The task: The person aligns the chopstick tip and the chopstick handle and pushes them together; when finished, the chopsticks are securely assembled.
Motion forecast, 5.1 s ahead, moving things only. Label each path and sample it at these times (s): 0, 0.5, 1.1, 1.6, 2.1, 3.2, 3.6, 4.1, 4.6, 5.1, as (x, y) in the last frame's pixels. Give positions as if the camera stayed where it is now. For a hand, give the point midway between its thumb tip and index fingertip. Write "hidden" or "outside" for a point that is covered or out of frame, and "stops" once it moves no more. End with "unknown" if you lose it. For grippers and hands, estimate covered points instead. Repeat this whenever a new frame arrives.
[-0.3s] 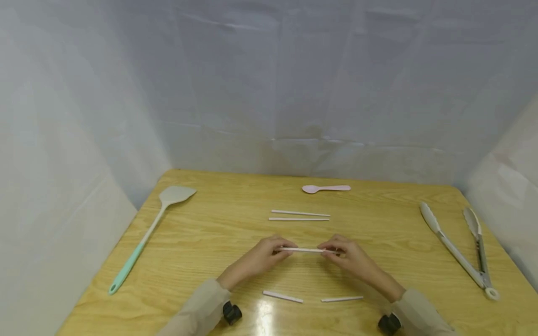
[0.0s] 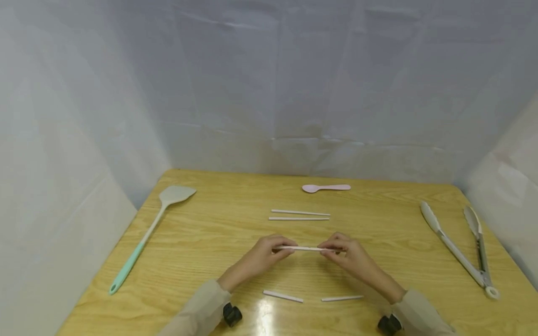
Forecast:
pale pink chopstick handle: (291, 247) (291, 248) (291, 248) (291, 247) (293, 243) (287, 230) stops
pale pink chopstick tip: (324, 249) (324, 250) (324, 250) (325, 248) (328, 244) (319, 232) stops
left hand: (288, 246) (289, 247) (288, 248) (288, 246) (284, 241) (277, 229) (276, 230) (276, 230) (276, 231) (271, 229)
right hand: (311, 248) (311, 248) (309, 249) (313, 246) (316, 243) (314, 231) stops

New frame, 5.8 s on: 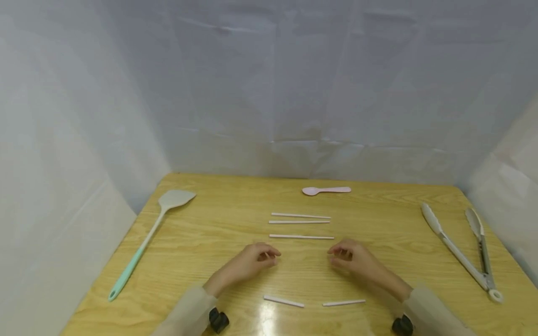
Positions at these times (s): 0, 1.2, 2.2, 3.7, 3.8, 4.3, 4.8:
pale pink chopstick handle: (284, 301) (284, 302) (289, 286) (291, 285) (291, 285) (293, 280) (298, 276)
pale pink chopstick tip: (344, 302) (344, 303) (336, 290) (330, 287) (331, 287) (331, 283) (333, 278)
left hand: (273, 255) (273, 297) (277, 283) (278, 282) (278, 281) (285, 277) (289, 273)
right hand: (320, 254) (335, 300) (327, 288) (320, 285) (319, 285) (318, 282) (316, 276)

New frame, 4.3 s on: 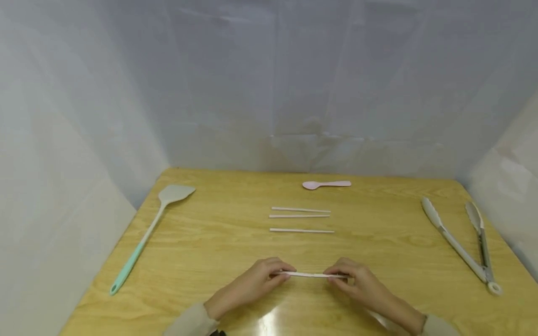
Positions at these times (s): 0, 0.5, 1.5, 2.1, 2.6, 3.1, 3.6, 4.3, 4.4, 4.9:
pale pink chopstick handle: (293, 273) (297, 270) (293, 263) (292, 265) (287, 264) (286, 253) (285, 244) (288, 240) stops
pale pink chopstick tip: (330, 276) (333, 271) (327, 264) (326, 266) (321, 265) (323, 255) (321, 243) (321, 239) stops
left hand: (285, 271) (289, 267) (284, 261) (284, 263) (280, 261) (274, 250) (275, 243) (274, 238) (273, 239) (269, 236)
right hand: (318, 275) (316, 270) (311, 263) (309, 265) (309, 262) (316, 254) (319, 242) (319, 237) stops

